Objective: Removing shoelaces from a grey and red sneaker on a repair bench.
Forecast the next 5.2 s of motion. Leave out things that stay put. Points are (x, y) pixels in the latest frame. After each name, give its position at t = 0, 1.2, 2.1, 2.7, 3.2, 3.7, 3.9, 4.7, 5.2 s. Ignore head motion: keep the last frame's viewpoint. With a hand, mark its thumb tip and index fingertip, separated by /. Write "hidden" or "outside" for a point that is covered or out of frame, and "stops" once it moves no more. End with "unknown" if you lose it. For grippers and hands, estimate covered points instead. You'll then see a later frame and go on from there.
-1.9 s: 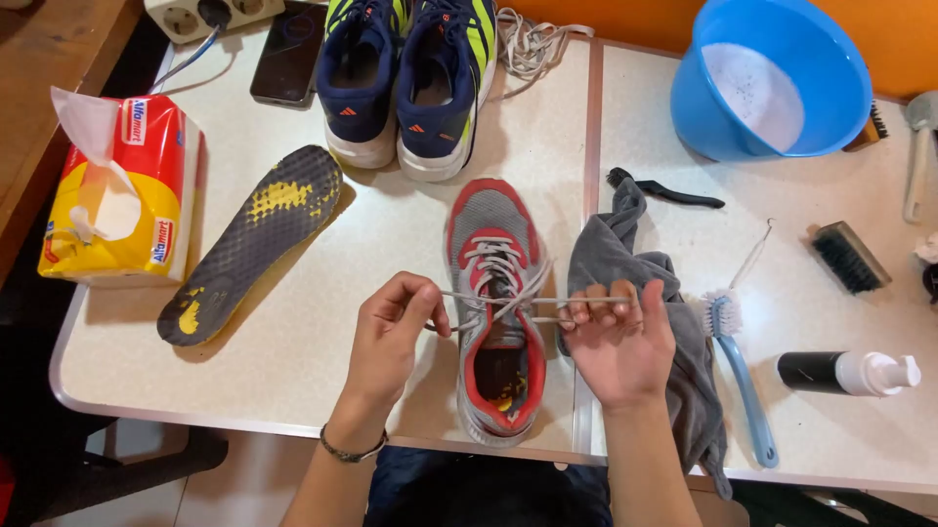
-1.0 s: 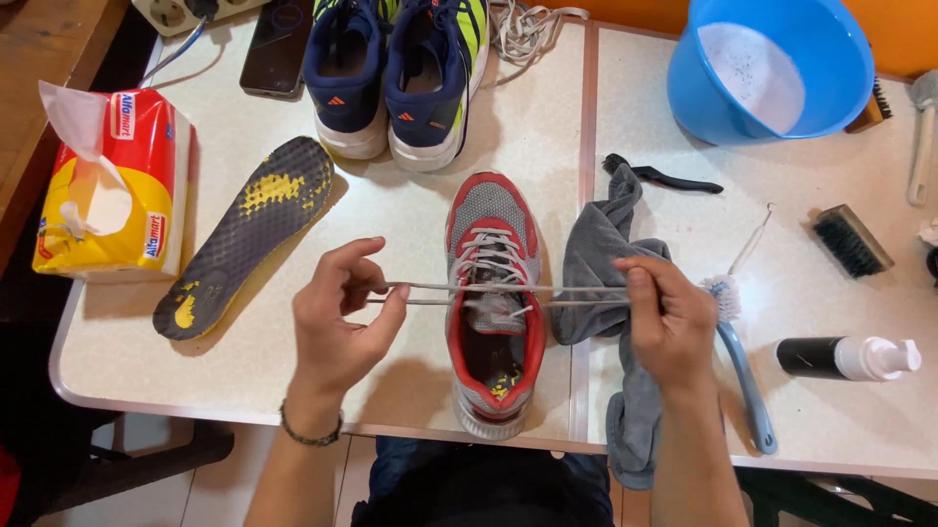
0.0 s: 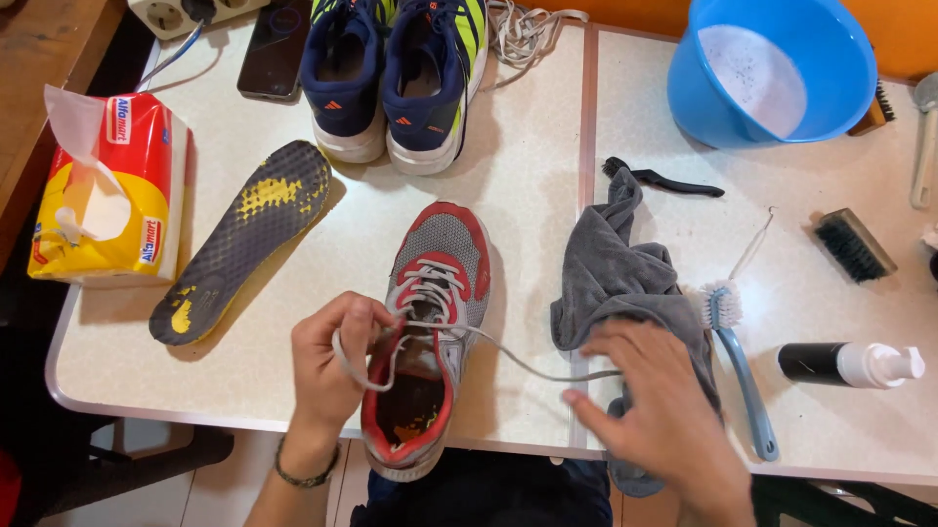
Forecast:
grey and red sneaker: (431, 337) (486, 298) (520, 287) (533, 280) (514, 278) (508, 287) (509, 307) (489, 301) (498, 310)
grey shoelace: (432, 319) (498, 321) (515, 297) (527, 289) (520, 286) (518, 284) (535, 299) (485, 270) (494, 272)
left hand: (365, 301)/(392, 334) (470, 369)/(463, 340) (241, 460)/(306, 439) (238, 467)/(267, 469) (475, 344)/(479, 313) (476, 265)/(486, 258) (500, 319)/(553, 276) (517, 324)/(547, 284) (516, 334)/(520, 335)
right hand: (570, 397)/(582, 356) (553, 360)/(578, 381) (605, 342)/(622, 341) (616, 335)/(634, 336) (582, 349)/(601, 362) (585, 363)/(603, 375) (572, 357)/(591, 378) (559, 352)/(582, 374) (566, 358)/(588, 379)

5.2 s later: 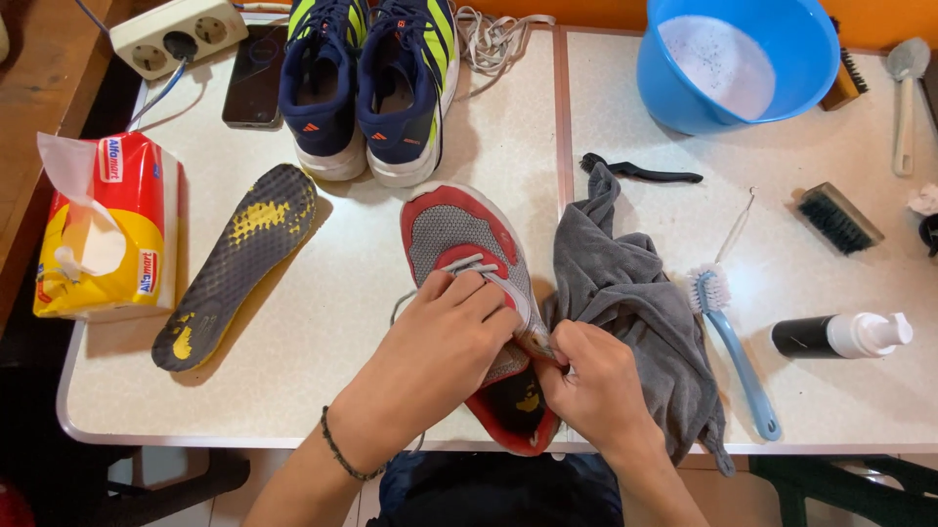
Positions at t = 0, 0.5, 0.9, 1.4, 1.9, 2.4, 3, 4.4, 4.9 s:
grey and red sneaker: (481, 310) (514, 310) (485, 321) (491, 338) (491, 345) (494, 343) (499, 332) (478, 328) (482, 335)
grey shoelace: (469, 272) (493, 269) (473, 286) (483, 292) (486, 302) (494, 306) (498, 305) (484, 298) (484, 298)
left hand: (495, 331)/(499, 332) (295, 235)/(261, 252) (475, 328)/(466, 314) (466, 322)/(468, 323) (479, 337)/(480, 348) (462, 357)/(470, 350) (229, 299)/(305, 315) (465, 375)/(451, 309) (461, 302)/(463, 304)
right hand: (550, 352)/(571, 371) (564, 354)/(591, 369) (547, 360)/(568, 370) (520, 360)/(539, 360) (505, 351)/(503, 341) (549, 302)/(554, 318) (693, 280)/(587, 309) (623, 414)/(617, 404) (519, 309)/(516, 300)

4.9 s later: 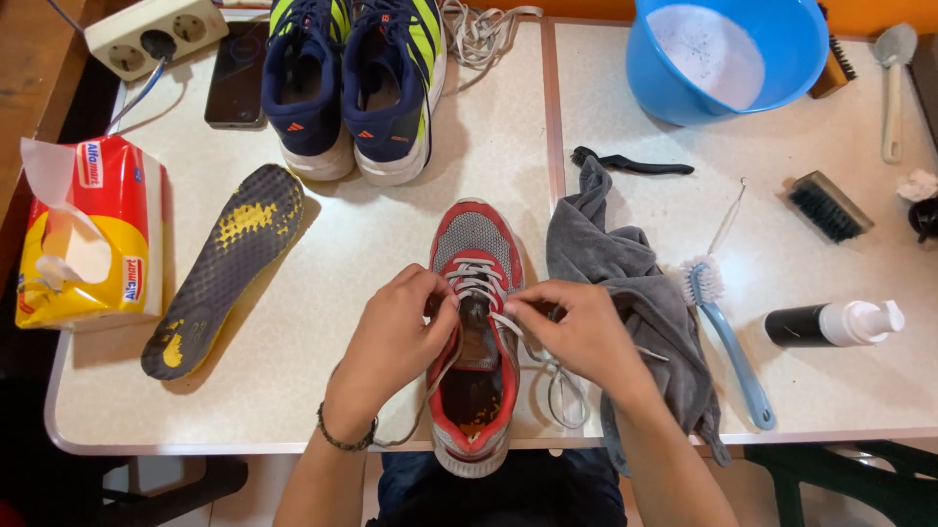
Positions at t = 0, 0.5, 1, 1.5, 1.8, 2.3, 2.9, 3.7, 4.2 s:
grey and red sneaker: (475, 334) (460, 335) (453, 350) (467, 350) (470, 348) (459, 354) (480, 347) (476, 347) (467, 357)
grey shoelace: (476, 296) (458, 304) (440, 311) (463, 311) (465, 310) (448, 319) (474, 320) (484, 312) (474, 320)
left hand: (452, 301)/(455, 303) (412, 293)/(426, 302) (410, 330)/(387, 300) (443, 348)/(423, 318) (443, 344)/(416, 326) (371, 286)/(361, 287) (239, 334)/(197, 324) (257, 425)/(220, 363) (415, 358)/(413, 305)
right hand: (511, 306)/(508, 297) (537, 288)/(516, 300) (544, 295)/(541, 253) (477, 328)/(473, 308) (488, 320)/(484, 320) (487, 329)/(486, 338) (515, 322)/(516, 338) (525, 308)/(517, 313) (515, 335)/(508, 321)

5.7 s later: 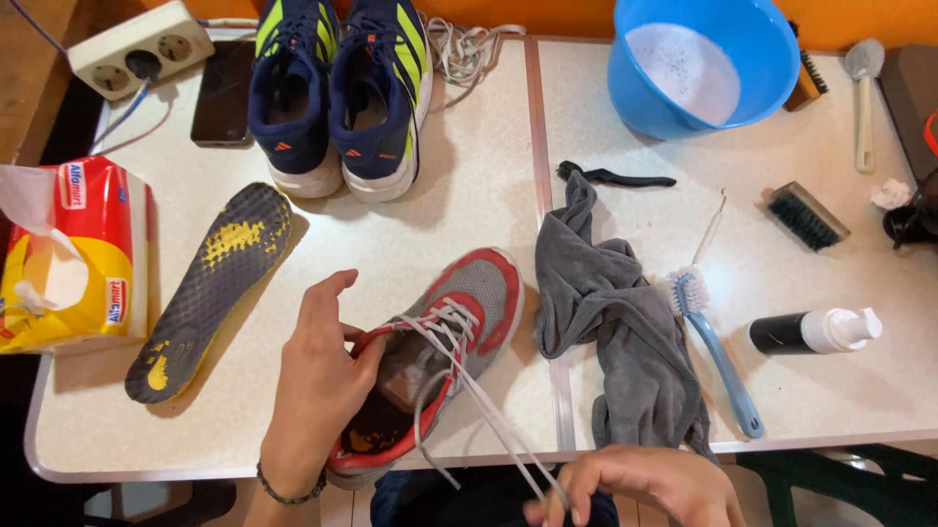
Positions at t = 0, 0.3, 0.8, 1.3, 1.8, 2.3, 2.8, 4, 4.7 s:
grey and red sneaker: (425, 366) (423, 356) (415, 345) (410, 352) (405, 350) (392, 337) (415, 352) (414, 361) (410, 362)
grey shoelace: (451, 344) (447, 337) (436, 330) (433, 325) (428, 318) (390, 306) (427, 319) (430, 318) (442, 322)
left hand: (376, 339)/(356, 279) (365, 330)/(338, 271) (363, 325)/(332, 266) (361, 328)/(385, 299) (363, 339)/(396, 319) (333, 339)/(365, 304) (414, 374)/(411, 352) (399, 318)/(398, 311) (460, 325)/(460, 321)
right hand: outside/(588, 519) outside/(610, 520) outside outside/(680, 523) (479, 385)/(477, 349) (619, 502)/(614, 507) (460, 322)/(455, 314) (518, 266)/(463, 266) (497, 349)/(454, 265)

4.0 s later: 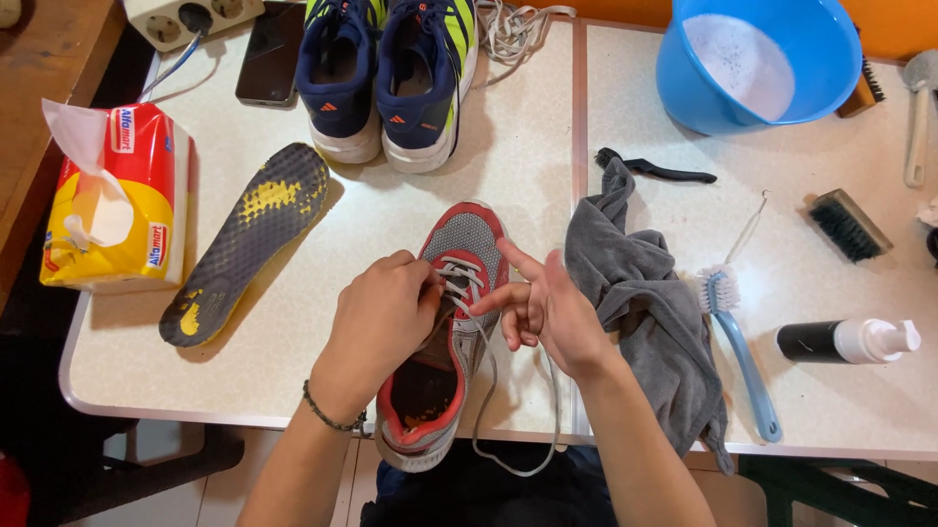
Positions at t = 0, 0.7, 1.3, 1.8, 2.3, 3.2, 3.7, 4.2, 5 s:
grey and red sneaker: (443, 334) (446, 330) (445, 332) (440, 327) (441, 329) (439, 345) (458, 352) (462, 353) (464, 360)
grey shoelace: (462, 293) (480, 294) (451, 290) (451, 294) (454, 294) (453, 305) (459, 309) (461, 314) (464, 320)
left hand: (432, 290)/(431, 283) (499, 298)/(497, 295) (413, 297)/(415, 339) (262, 423)/(291, 484) (431, 282)/(437, 279) (438, 309)/(440, 300) (444, 287)/(439, 298) (437, 308)/(431, 317) (443, 330)/(427, 338)
right hand: (557, 249)/(498, 245) (539, 323)/(497, 239) (574, 299)/(471, 270) (485, 297)/(477, 286) (467, 287)/(473, 295) (480, 302)/(476, 310) (471, 310)/(466, 307) (496, 305)/(496, 311) (506, 317)/(507, 318)

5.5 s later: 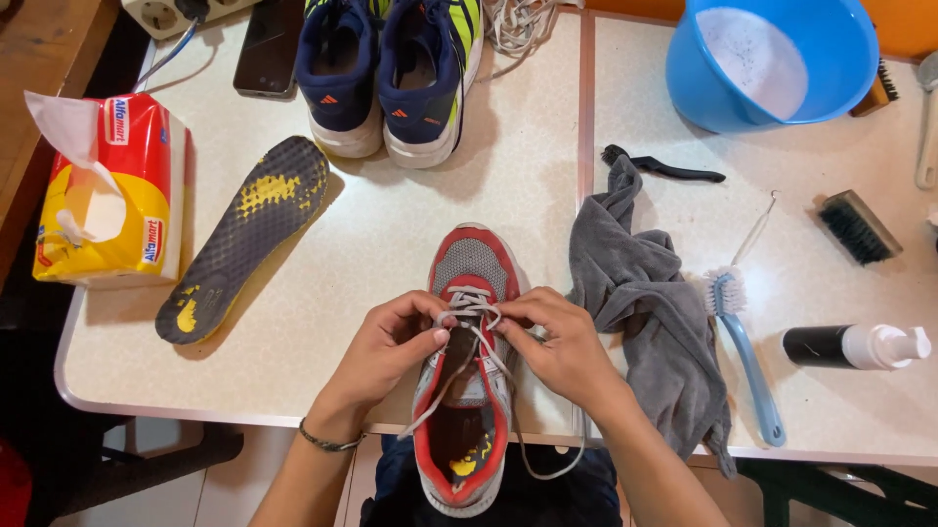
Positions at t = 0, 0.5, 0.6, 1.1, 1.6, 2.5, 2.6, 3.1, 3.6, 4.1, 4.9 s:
grey and red sneaker: (467, 366) (470, 375) (453, 371) (457, 353) (459, 349) (460, 342) (460, 342) (460, 342) (460, 342) (448, 312) (450, 336)
grey shoelace: (471, 319) (473, 326) (452, 327) (463, 303) (469, 302) (468, 296) (467, 291) (458, 287) (462, 286) (463, 266) (467, 281)
left hand: (449, 337)/(449, 325) (438, 347)/(441, 334) (404, 336)/(402, 326) (427, 309)/(436, 305) (383, 276)/(397, 268) (425, 295)/(424, 296) (354, 271)/(353, 272) (419, 305)/(437, 284) (349, 277)/(355, 274) (272, 287)/(213, 249) (400, 319)/(396, 325)
right hand: (501, 321)/(489, 310) (514, 328)/(516, 341) (537, 325)/(552, 341) (478, 315)/(481, 275) (526, 303)/(519, 313) (507, 312)/(505, 308) (543, 303)/(539, 301) (499, 301)/(486, 282) (525, 313)/(534, 313) (598, 283)/(605, 291) (729, 222)/(717, 216)

